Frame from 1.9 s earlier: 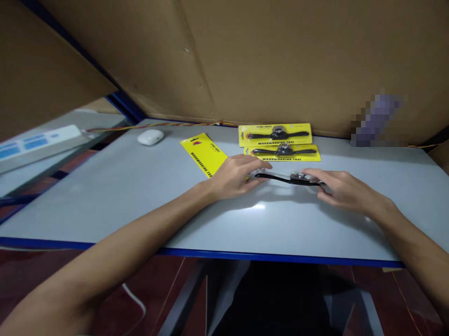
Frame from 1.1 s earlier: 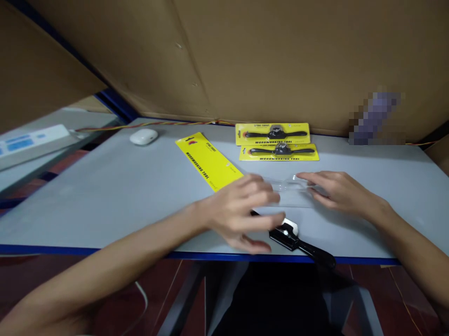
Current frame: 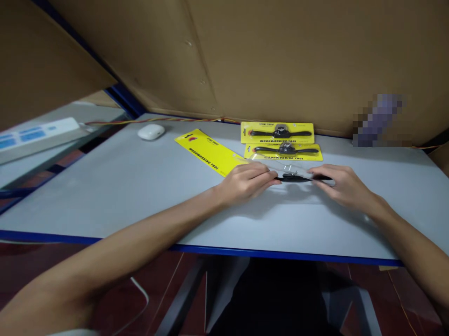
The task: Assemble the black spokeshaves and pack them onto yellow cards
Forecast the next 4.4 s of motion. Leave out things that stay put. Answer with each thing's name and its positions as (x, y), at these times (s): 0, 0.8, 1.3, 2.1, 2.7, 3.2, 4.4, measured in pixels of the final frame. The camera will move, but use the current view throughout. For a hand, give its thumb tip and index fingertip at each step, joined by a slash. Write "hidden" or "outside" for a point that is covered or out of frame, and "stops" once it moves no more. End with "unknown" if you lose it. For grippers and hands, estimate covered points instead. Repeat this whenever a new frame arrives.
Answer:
black spokeshave: (293, 177) (302, 182) (306, 179) (307, 180) (312, 176) (309, 180) (307, 181)
clear plastic blister cover: (291, 172) (299, 183) (302, 183) (305, 184) (310, 180) (308, 183) (306, 185)
yellow backing card: (213, 154) (211, 155) (209, 156) (223, 159) (210, 167) (211, 148) (217, 176)
left hand: (277, 182)/(274, 179) (244, 153)/(243, 154) (247, 148)/(241, 153) (252, 170)/(255, 168) (261, 167)/(255, 171) (257, 156)/(251, 153) (269, 169)/(257, 167)
right hand: (315, 181)/(301, 174) (315, 186)/(309, 186) (321, 176)/(314, 174) (316, 169)/(313, 177) (321, 165)/(324, 174) (317, 168)/(321, 178) (316, 168)/(316, 178)

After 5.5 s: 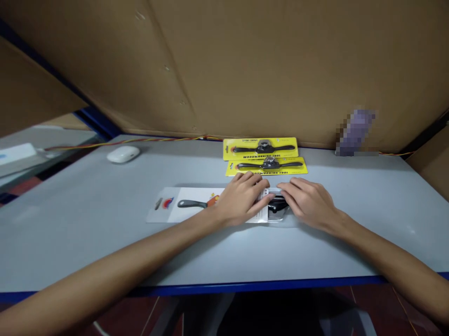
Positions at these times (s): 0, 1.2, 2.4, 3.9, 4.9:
black spokeshave: (278, 203) (272, 203) hidden (261, 175) (276, 190)
clear plastic blister cover: (279, 210) (280, 213) hidden (260, 174) (272, 190)
yellow backing card: (208, 205) (217, 194) (253, 196) (253, 175) (264, 189)
left hand: (273, 194)/(265, 194) (245, 196)/(246, 186) (231, 205)/(241, 187) (222, 164)/(221, 152) (241, 185)/(238, 182)
right hand: (284, 191)/(279, 193) (294, 209)/(284, 201) (349, 146)/(355, 160) (294, 170)/(301, 175) (276, 196)/(273, 174)

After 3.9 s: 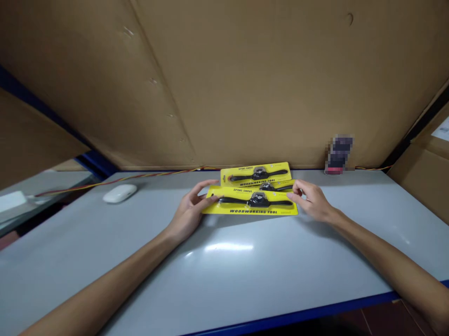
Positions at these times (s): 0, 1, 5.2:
black spokeshave: (257, 201) (273, 214) (274, 216)
clear plastic blister cover: (257, 200) (269, 214) (271, 217)
yellow backing card: (250, 202) (261, 214) (263, 219)
left hand: (220, 195)/(218, 182) (239, 214)/(236, 211) unknown
right hand: (288, 194)/(295, 197) (273, 221)/(269, 199) (274, 224)/(273, 211)

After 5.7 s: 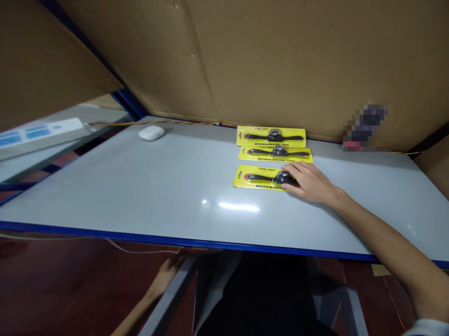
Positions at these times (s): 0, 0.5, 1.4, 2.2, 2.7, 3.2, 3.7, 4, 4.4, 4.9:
clear plastic blister cover: (281, 178) (281, 178) (279, 176) (280, 176) (285, 175) (279, 177) (280, 179) (284, 178) (327, 159) (358, 173)
yellow backing card: (274, 178) (273, 179) (271, 176) (270, 175) (238, 170) (212, 167) (213, 171) (208, 168) (198, 159) (193, 160)
right hand: (282, 184)/(282, 173) (281, 184)/(284, 173) (278, 188)/(281, 169) (279, 187)/(280, 168) (285, 180)/(286, 165) (279, 185)/(283, 169) (283, 185)/(286, 171) (289, 184)/(291, 173) (321, 164)/(321, 152) (364, 182)/(361, 164)

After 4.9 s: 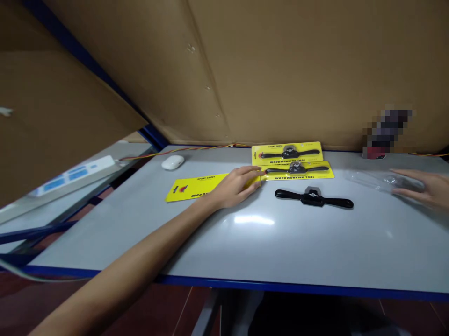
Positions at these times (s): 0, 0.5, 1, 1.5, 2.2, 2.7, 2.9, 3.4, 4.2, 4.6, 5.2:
black spokeshave: (312, 198) (309, 198) (301, 197) stops
clear plastic blister cover: (384, 182) (394, 188) stops
yellow backing card: (212, 187) (203, 189) stops
left hand: (259, 183)/(265, 176) (261, 174)/(264, 174) (263, 181)/(266, 174) (260, 179)/(268, 175) (266, 184)/(268, 174) (263, 177)/(261, 180) (262, 174)/(260, 179) (262, 172)/(253, 178) (262, 172)/(254, 170) (259, 172)/(252, 161) (254, 167)/(250, 163)
right hand: (394, 192)/(386, 172) (321, 197)/(315, 196) (322, 173)/(313, 168) (322, 179)/(319, 175) (329, 172)/(326, 175) (331, 162)/(325, 166) (329, 165)/(326, 165) (324, 180)/(319, 173) (322, 174)/(323, 175) (322, 175)/(321, 173) (324, 172)/(316, 176)

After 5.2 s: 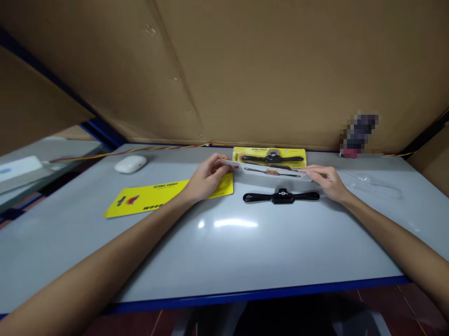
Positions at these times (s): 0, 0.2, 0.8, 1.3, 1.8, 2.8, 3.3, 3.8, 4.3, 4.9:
packaged spokeshave on yellow card: (269, 170) (272, 171) (273, 179) (273, 181) (273, 181) (275, 184) (274, 184) (279, 184) (280, 184) (276, 183)
left hand: (232, 168)/(228, 163) (220, 169)/(229, 164) (226, 174)/(234, 170) (230, 173)/(234, 173) (228, 172)/(234, 172) (232, 185)/(239, 172) (234, 185)/(237, 170) (235, 186)/(239, 173) (231, 182)/(239, 169) (228, 184)/(230, 166)
right hand: (305, 171)/(297, 176) (299, 179)/(291, 170) (297, 183)/(292, 177) (297, 182)/(292, 179) (297, 182)/(290, 180) (297, 187)/(292, 185) (297, 187)/(292, 186) (304, 185)/(305, 187) (310, 184)/(312, 186) (301, 185)/(298, 184)

